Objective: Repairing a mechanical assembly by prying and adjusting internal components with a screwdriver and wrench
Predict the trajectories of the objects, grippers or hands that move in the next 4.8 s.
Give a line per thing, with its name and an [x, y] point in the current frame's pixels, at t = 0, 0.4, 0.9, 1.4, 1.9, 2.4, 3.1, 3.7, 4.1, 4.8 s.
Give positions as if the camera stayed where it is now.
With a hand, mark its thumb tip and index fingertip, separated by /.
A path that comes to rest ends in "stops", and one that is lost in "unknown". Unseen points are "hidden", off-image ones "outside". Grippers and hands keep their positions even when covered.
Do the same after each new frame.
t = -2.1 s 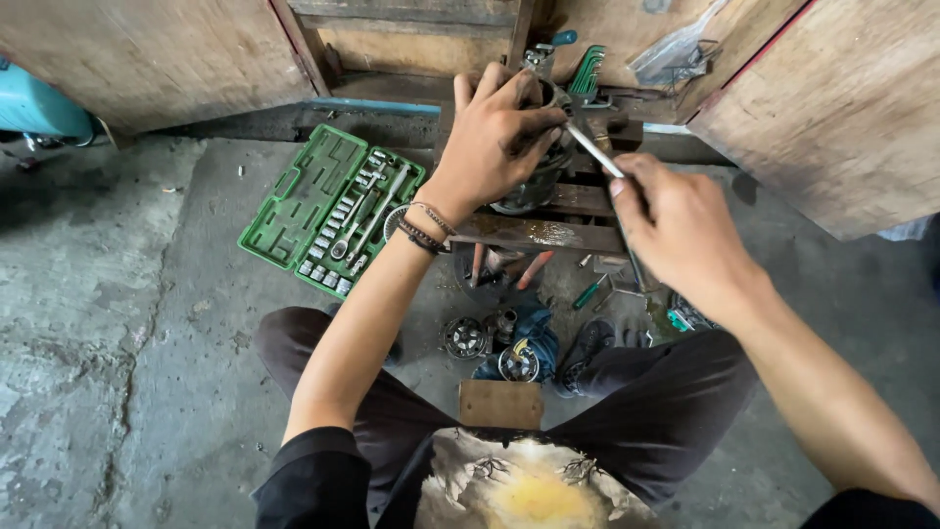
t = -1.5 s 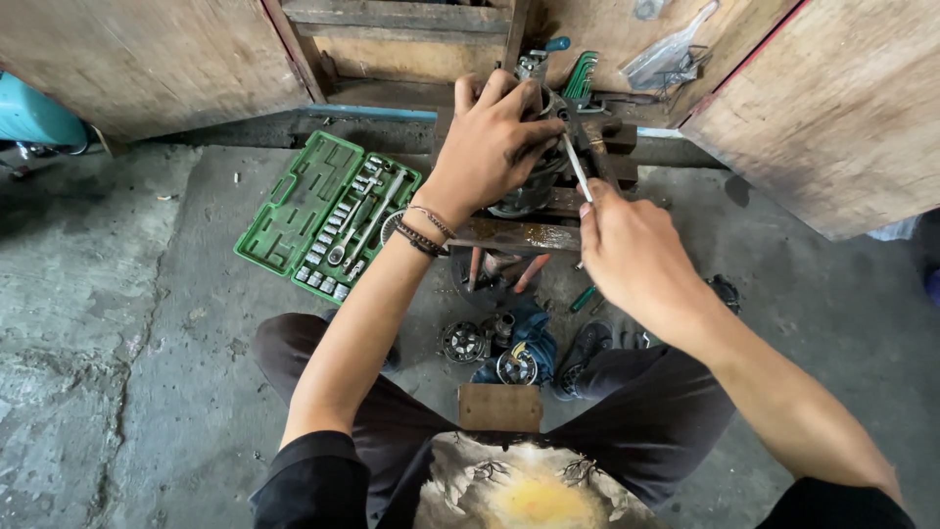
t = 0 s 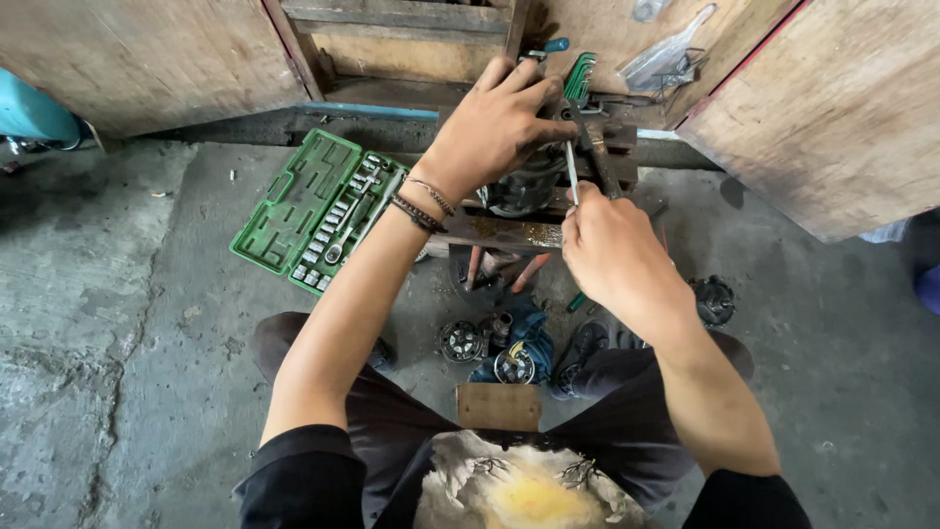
L-shaped steel socket wrench: [573, 182] [616, 147] [564, 80] [618, 107] [598, 171] [583, 180] [572, 191] [590, 86] [567, 75] [609, 159]
left hand: [536, 137]/[570, 123] [545, 138]/[564, 118] [554, 123]/[550, 110] [546, 119]/[561, 99] [555, 133]/[572, 117] [539, 142]/[571, 116] [535, 146]/[574, 118] [561, 128]/[561, 113] [563, 126]/[560, 108] [564, 127]/[574, 110]
right hand: [577, 220]/[579, 209] [645, 160]/[636, 156] [575, 51]/[563, 30] [645, 110]/[649, 98] [613, 201]/[616, 214] [588, 212]/[591, 223] [555, 213]/[550, 227] [618, 62]/[612, 42] [580, 42]/[566, 21] [620, 193]/[616, 197]

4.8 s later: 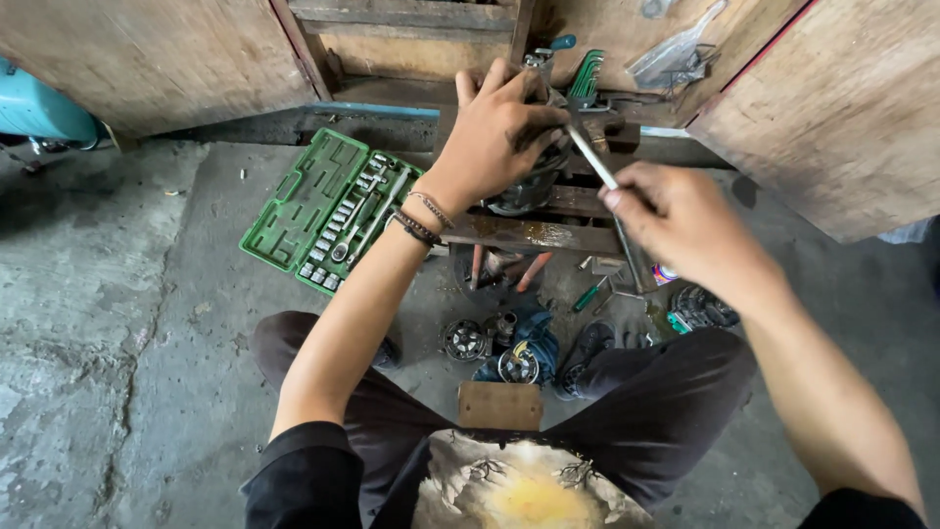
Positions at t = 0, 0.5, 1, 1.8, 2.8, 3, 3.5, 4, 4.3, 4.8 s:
L-shaped steel socket wrench: [601, 168] [585, 177] [583, 189] [572, 193] [557, 73] [577, 73] [607, 156] [589, 171] [585, 177] [598, 180]
left hand: [556, 135]/[566, 118] [552, 134]/[563, 117] [551, 142]/[568, 123] [543, 149]/[569, 124] [556, 126]/[551, 104] [553, 125]/[553, 103] [563, 127]/[569, 111] [552, 133]/[567, 110] stops
right hand: [611, 201]/[608, 205] [581, 211]/[583, 225] [574, 219]/[574, 226] [562, 213]/[549, 238] [560, 42]/[552, 15] [590, 49]/[587, 25] [624, 189]/[609, 182] [584, 201]/[578, 209] [575, 200]/[565, 212] [593, 206]/[586, 221]

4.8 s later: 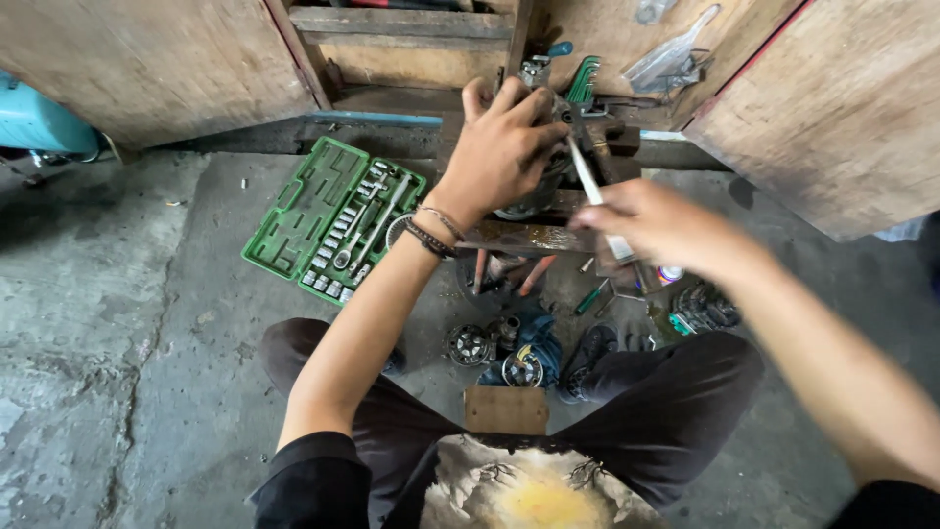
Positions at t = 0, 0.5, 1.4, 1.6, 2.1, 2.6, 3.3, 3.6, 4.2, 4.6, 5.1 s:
L-shaped steel socket wrench: [592, 190] [591, 90] [587, 80] [608, 103] [593, 180] [578, 190] [584, 94] [554, 86] [575, 84] [616, 139] [605, 156]
left hand: [548, 147]/[562, 124] [550, 138]/[553, 119] [561, 128]/[561, 109] [549, 123]/[551, 103] [555, 142]/[562, 123] [548, 149]/[562, 129] [555, 142]/[554, 123] [556, 139]/[554, 121] [572, 133]/[566, 116] [558, 138]/[561, 117] [562, 167]/[553, 144]
right hand: [587, 215]/[581, 229] [609, 72]/[609, 42] [614, 46]/[606, 33] [636, 104]/[638, 88] [598, 218]/[593, 217] [575, 237]/[570, 220] [610, 61]/[605, 48] [560, 42]/[545, 26] [589, 43]/[574, 24] [650, 155]/[646, 141] [629, 180]/[622, 180]

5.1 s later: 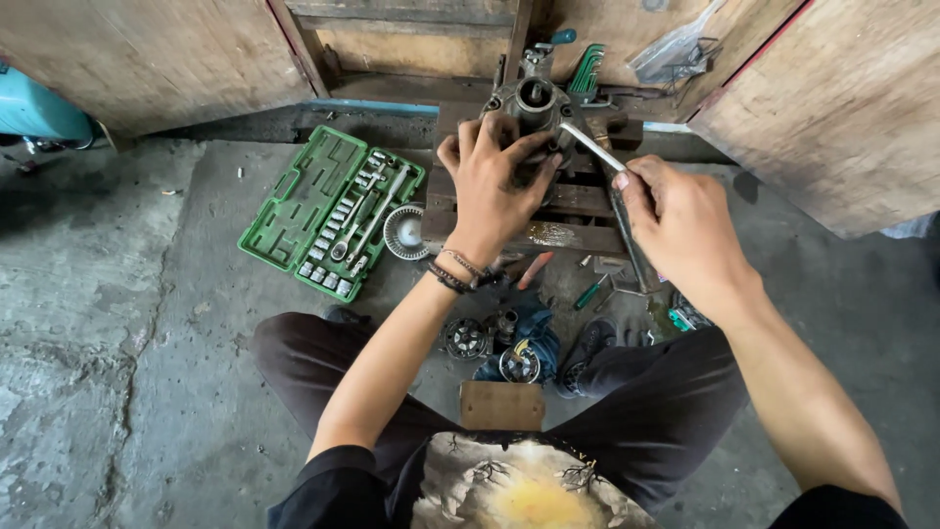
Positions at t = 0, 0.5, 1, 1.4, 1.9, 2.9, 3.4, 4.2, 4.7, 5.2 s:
L-shaped steel socket wrench: [602, 154] [594, 166] [567, 95] [559, 92] [569, 92] [612, 144] [598, 151] [578, 169] [570, 98] [582, 88]
right hand: [626, 180]/[620, 180] [609, 198]/[606, 198] [581, 58]/[572, 34] [556, 49]/[545, 26] [570, 47]/[572, 25] [650, 166]/[646, 177] [626, 177]/[627, 185] [589, 209]/[594, 223] [597, 71]/[582, 51] [566, 40]/[568, 20]

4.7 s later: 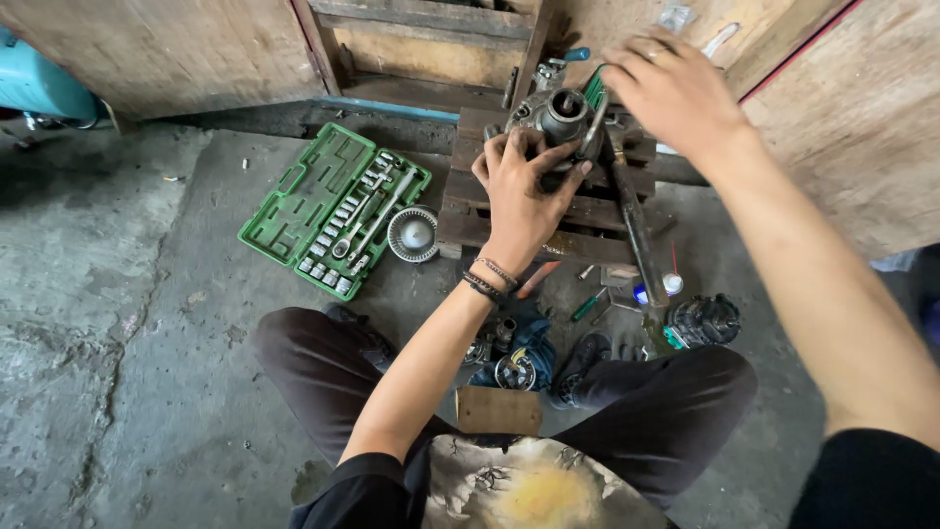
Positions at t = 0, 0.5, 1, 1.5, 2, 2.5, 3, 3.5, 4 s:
L-shaped steel socket wrench: [599, 110] [614, 101] [643, 152] [618, 172] [634, 148] [586, 107] [600, 86] [629, 160] [625, 168]
right hand: [629, 86]/[615, 65] [602, 54]/[605, 35] [662, 178]/[656, 186] [634, 203]/[636, 202] [682, 154]/[670, 150] [589, 63]/[573, 51] [590, 40]/[584, 34] [653, 176]/[658, 207] [648, 194]/[652, 212]

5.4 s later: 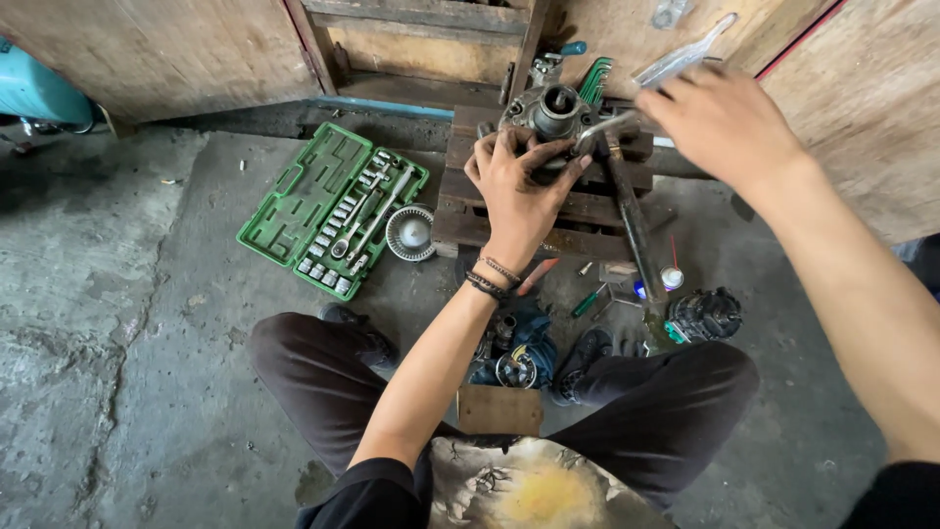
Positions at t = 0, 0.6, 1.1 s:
L-shaped steel socket wrench: [623, 118] [583, 100] [597, 89]
right hand: [664, 116]/[652, 93] [573, 52]/[556, 37] [590, 40]/[580, 20]

